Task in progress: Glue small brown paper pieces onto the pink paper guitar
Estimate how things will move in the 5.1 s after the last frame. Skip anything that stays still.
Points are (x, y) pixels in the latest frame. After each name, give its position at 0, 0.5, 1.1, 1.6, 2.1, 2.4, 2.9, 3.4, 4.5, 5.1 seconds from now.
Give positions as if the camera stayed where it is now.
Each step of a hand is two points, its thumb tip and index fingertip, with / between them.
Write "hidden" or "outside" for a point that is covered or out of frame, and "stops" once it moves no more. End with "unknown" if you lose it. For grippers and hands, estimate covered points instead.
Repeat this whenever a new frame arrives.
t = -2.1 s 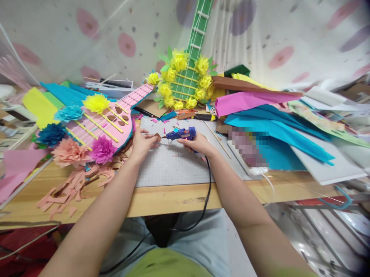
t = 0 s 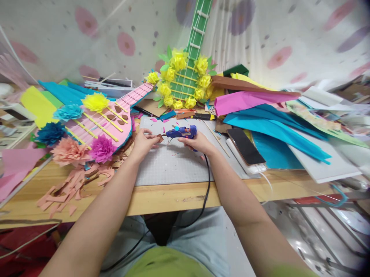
blue hot glue gun: (184, 133) (184, 133) (184, 134) (211, 121) (209, 125) stops
small brown paper piece: (159, 137) (160, 137) (158, 137) (157, 134) (162, 141) (165, 143) stops
left hand: (161, 138)/(151, 133) (161, 139)/(151, 133) (160, 137)/(149, 132) (157, 135)/(148, 131) (163, 141)/(155, 136) (166, 143)/(160, 136) (167, 144)/(161, 137) stops
right hand: (177, 140)/(182, 141) (177, 140)/(182, 142) (176, 142)/(185, 145) (200, 124)/(204, 129) (198, 121)/(202, 119) (169, 142)/(171, 137) (168, 145)/(171, 140) stops

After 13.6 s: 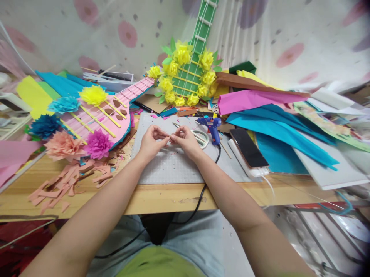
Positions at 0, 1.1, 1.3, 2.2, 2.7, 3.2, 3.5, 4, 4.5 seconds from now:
blue hot glue gun: (211, 123) (211, 123) (211, 123) (211, 123) (211, 123) (216, 115) (188, 124) (183, 129) (183, 130)
small brown paper piece: (169, 137) (170, 137) (170, 138) (169, 136) (163, 134) (158, 133) (156, 134) stops
left hand: (172, 139)/(161, 133) (173, 139)/(161, 133) (173, 140)/(161, 133) (171, 137)/(159, 133) (166, 134)/(153, 131) (160, 133)/(151, 129) (158, 133)/(148, 129) stops
right hand: (169, 136)/(177, 132) (169, 135)/(178, 134) (168, 135)/(177, 135) (168, 133)/(176, 134) (225, 110)/(234, 112) (206, 120)/(210, 123) (185, 130)/(188, 138) (179, 134)/(184, 141) (179, 135)/(185, 142)

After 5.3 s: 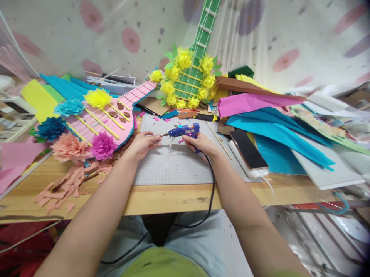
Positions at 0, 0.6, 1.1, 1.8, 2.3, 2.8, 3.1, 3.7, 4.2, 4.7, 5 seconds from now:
blue hot glue gun: (187, 132) (187, 131) (187, 131) (186, 132) (186, 132) (187, 131) (187, 132) (188, 131) (214, 120) (210, 124) (210, 124)
small brown paper piece: (160, 137) (159, 137) (159, 137) (159, 137) (160, 137) (159, 137) (159, 137) (160, 137) (159, 136) (158, 134) (154, 128)
left hand: (160, 137)/(153, 133) (160, 137)/(153, 133) (161, 137)/(153, 133) (160, 137)/(153, 133) (160, 138)/(154, 134) (159, 137)/(153, 133) (159, 137)/(154, 133) (162, 138)/(154, 133) (161, 136)/(152, 131) (160, 135)/(150, 130) (157, 130)/(144, 124)
right hand: (181, 137)/(188, 144) (181, 137)/(188, 144) (181, 137)/(189, 144) (181, 137)/(189, 144) (181, 137)/(188, 143) (181, 137)/(189, 144) (181, 137)/(189, 144) (182, 136)/(189, 144) (206, 123)/(209, 128) (204, 126)/(211, 126) (215, 116)/(220, 111)

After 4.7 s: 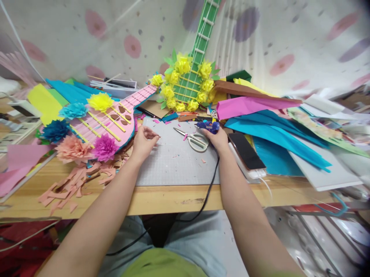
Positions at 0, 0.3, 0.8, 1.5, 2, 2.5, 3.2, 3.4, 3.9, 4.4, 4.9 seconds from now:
small brown paper piece: (158, 136) (155, 131) (123, 114) (118, 115) hidden hidden hidden hidden hidden hidden hidden
pink paper guitar with flowers: (109, 123) (109, 123) (109, 123) (120, 127) (137, 135) (140, 131) stops
left hand: (160, 138)/(151, 132) (157, 132)/(145, 127) (123, 117)/(111, 107) (119, 117)/(110, 108) (158, 129)/(158, 127) (157, 132)/(159, 132) (158, 131)/(160, 131) stops
right hand: (203, 129)/(210, 128) (213, 119)/(219, 114) (144, 138)/(151, 134) (139, 133)/(144, 127) (173, 132)/(173, 132) (173, 131)/(174, 133) (173, 132)/(174, 133) (173, 132)/(174, 133) (173, 132)/(174, 133) (171, 134)/(173, 134) (161, 141)/(164, 136)

